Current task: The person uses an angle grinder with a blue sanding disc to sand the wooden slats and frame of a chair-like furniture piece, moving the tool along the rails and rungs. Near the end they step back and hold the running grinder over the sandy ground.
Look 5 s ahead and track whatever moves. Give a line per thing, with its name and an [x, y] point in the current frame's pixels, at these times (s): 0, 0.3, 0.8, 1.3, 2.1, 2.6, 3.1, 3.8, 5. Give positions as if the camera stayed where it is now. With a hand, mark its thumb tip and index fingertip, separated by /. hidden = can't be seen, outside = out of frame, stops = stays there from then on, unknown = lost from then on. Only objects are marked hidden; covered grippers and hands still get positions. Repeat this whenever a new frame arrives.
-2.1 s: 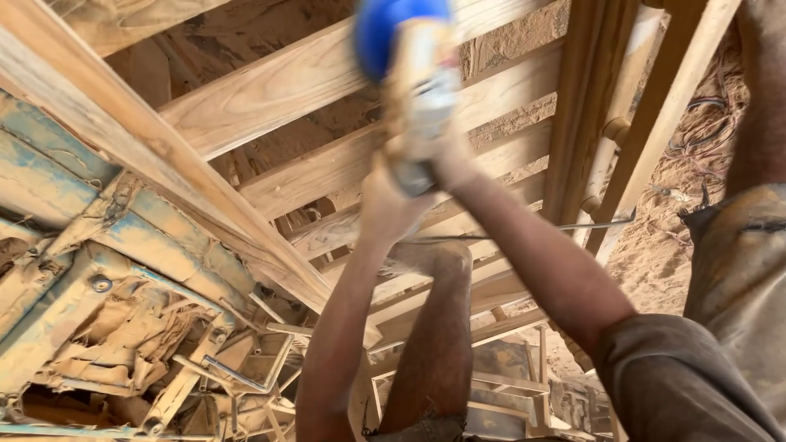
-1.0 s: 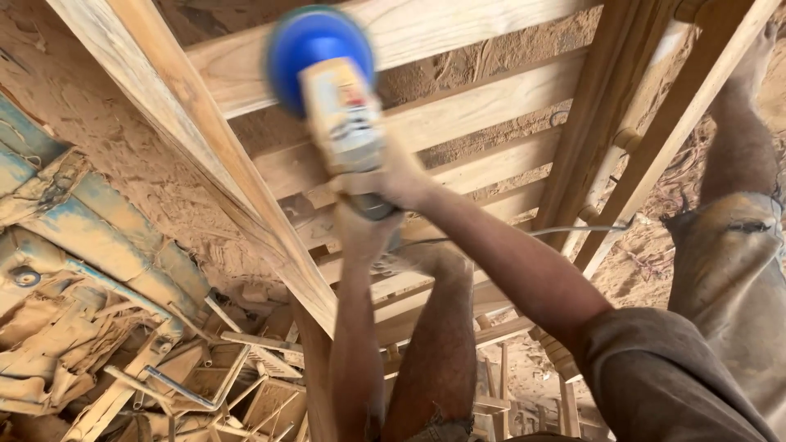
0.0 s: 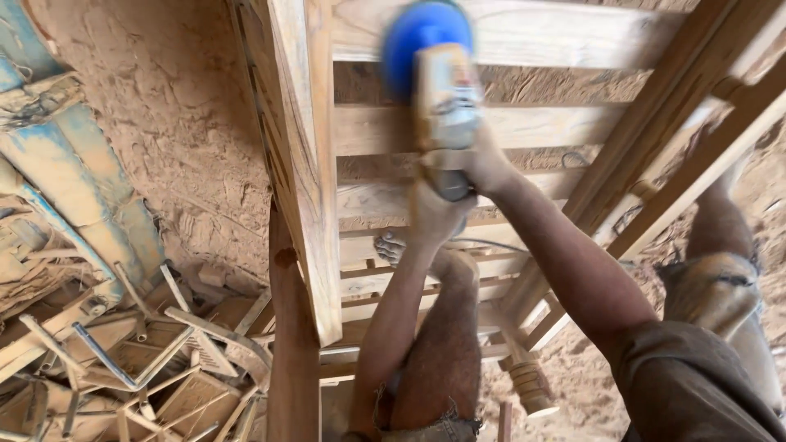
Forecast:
angle grinder with blue sanding disc: [443, 96] [626, 85] [781, 69] outside outside outside [563, 1] [574, 13] [490, 0]
left hand: [480, 194]/[442, 152] [580, 188]/[548, 133] [687, 252]/[631, 171] [543, 107]/[487, 55] [529, 136]/[483, 95] [502, 113]/[449, 64] [545, 148]/[503, 103] [559, 149]/[513, 107] [513, 123]/[466, 77]
right hand: [425, 160]/[423, 119] [590, 111]/[580, 82] [713, 161]/[701, 111] [486, 6]/outside [463, 72]/[463, 15] [450, 31]/outside [518, 62]/[510, 32] [535, 68]/[532, 41] [462, 58]/[463, 29]

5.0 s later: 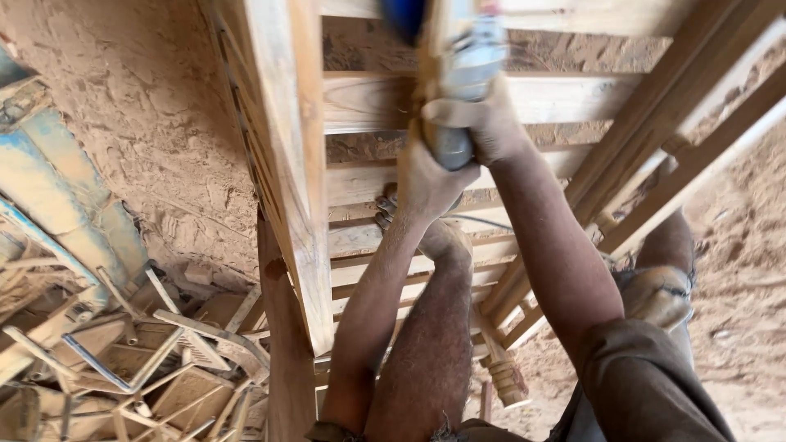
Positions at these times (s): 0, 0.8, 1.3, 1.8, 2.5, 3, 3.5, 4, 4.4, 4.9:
angle grinder with blue sanding disc: [458, 55] [515, 55] [591, 64] [448, 45] [651, 46] [620, 91] [571, 73] [518, 44] [626, 71] [516, 70]
left hand: [483, 162]/[439, 115] [501, 172]/[466, 122] [553, 172]/[521, 110] [473, 169]/[439, 119] [588, 156]/[564, 103] [564, 189]/[538, 140] [545, 183]/[513, 118] [512, 166]/[485, 106] [562, 174]/[537, 116] [520, 181]/[490, 125]
right hand: [431, 116]/[433, 85] [487, 109]/[488, 71] [563, 105]/[563, 69] [426, 120]/[432, 74] [620, 78]/[610, 55] [604, 118]/[593, 95] [544, 113]/[551, 81] [487, 106]/[489, 78] [612, 98]/[610, 68] [496, 127]/[499, 88]

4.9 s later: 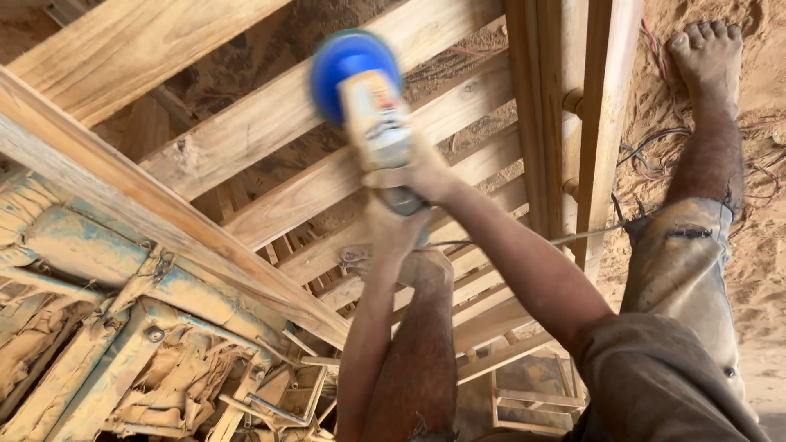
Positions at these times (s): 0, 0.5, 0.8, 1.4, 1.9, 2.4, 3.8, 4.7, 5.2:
angle grinder with blue sanding disc: [373, 118] [402, 118] [422, 110] [329, 153] [622, 77] outside outside outside [315, 13]
left hand: [437, 199]/[393, 161] [450, 203]/[403, 172] [464, 200]/[420, 166] [419, 213]/[379, 191] [597, 235]/[534, 168] [457, 157]/[375, 100] [423, 113]/[377, 89] [383, 100]/[325, 69] [418, 102]/[368, 82]
right hand: [367, 183]/[366, 141] [392, 184]/[392, 141] [414, 167]/[412, 131] [338, 218]/[327, 181] [568, 182]/[552, 131] [324, 133]/[305, 74] [303, 92]/[297, 43] [281, 78]/[281, 49] [317, 95]/[301, 38]

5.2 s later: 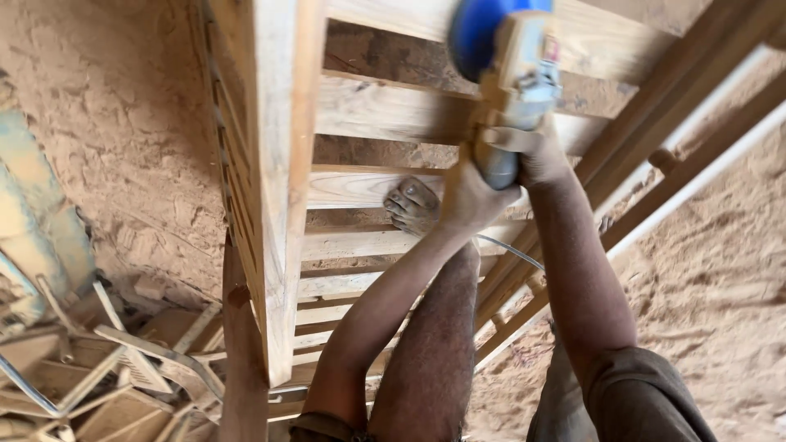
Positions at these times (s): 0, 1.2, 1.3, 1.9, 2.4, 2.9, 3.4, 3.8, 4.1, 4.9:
angle grinder with blue sanding disc: [513, 79] [551, 116] [594, 120] [430, 58] [598, 101] [418, 57] [603, 106] [623, 99] [606, 132] [609, 106]
left hand: [525, 183]/[486, 140] [544, 203]/[512, 158] [556, 210]/[529, 163] [483, 173]/[444, 133] [549, 196]/[520, 138] [455, 180]/[415, 135] [552, 209]/[527, 151] [563, 186]/[540, 137] [552, 218]/[526, 167] [545, 194]/[521, 144]
right hand: [493, 138]/[490, 85] [524, 161]/[530, 118] [564, 152]/[560, 114] [429, 137]/[428, 101] [572, 124]/[566, 96] [407, 138]/[408, 93] [590, 142]/[588, 103] [629, 106]/[613, 84] [611, 151]/[597, 123] [609, 119]/[604, 88]

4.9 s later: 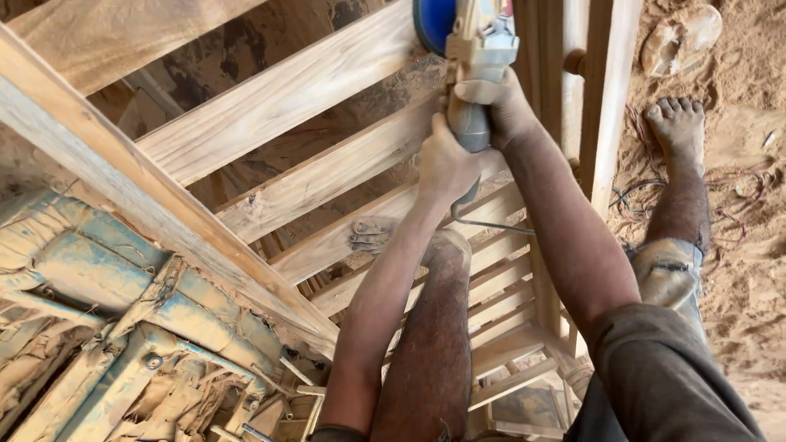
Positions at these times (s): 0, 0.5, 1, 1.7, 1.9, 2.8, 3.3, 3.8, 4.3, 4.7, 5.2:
angle grinder with blue sanding disc: [476, 52] [399, 89] [378, 105] [419, 99] [334, 139] [311, 129] [447, 60] [653, 86] hidden hidden hidden
left hand: [491, 157]/[448, 122] [460, 177]/[427, 151] [445, 186]/[398, 162] [469, 187]/[427, 158] [425, 198]/[383, 181] [406, 186]/[357, 165] [490, 150]/[441, 122] [606, 224]/[550, 160] outside outside outside
right hand: [446, 87]/[439, 54] [389, 151]/[383, 110] [376, 171]/[367, 138] [397, 161]/[392, 121] [343, 202]/[327, 156] [316, 193]/[306, 160] [419, 109]/[410, 83] [602, 187]/[583, 110] outside unknown

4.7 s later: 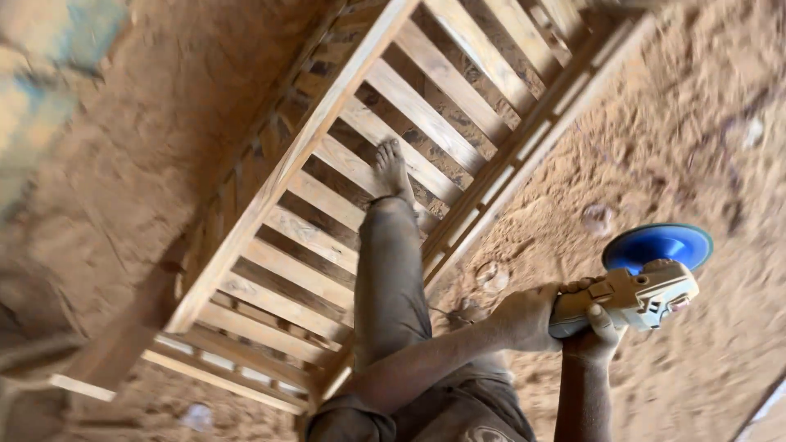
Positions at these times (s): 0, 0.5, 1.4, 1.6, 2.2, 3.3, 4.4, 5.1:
angle grinder with blue sanding disc: [639, 289] [610, 133] [432, 85] [426, 87] [453, 117] [411, 109] [437, 123] [417, 97]
left hand: [565, 345]/[554, 294] [557, 202]/[548, 177] [431, 138]/[413, 129] [425, 142]/[407, 131] [439, 168]/[424, 154] [410, 159]/[392, 145] [427, 170]/[411, 155] [411, 142]/[396, 128]
right hand: [593, 309]/[600, 282] [604, 168]/[588, 157] [413, 86]/[413, 88] [406, 88]/[408, 88] [433, 118]/[433, 120] [393, 113]/[397, 111] [419, 122]/[422, 119] [400, 88]/[406, 89]

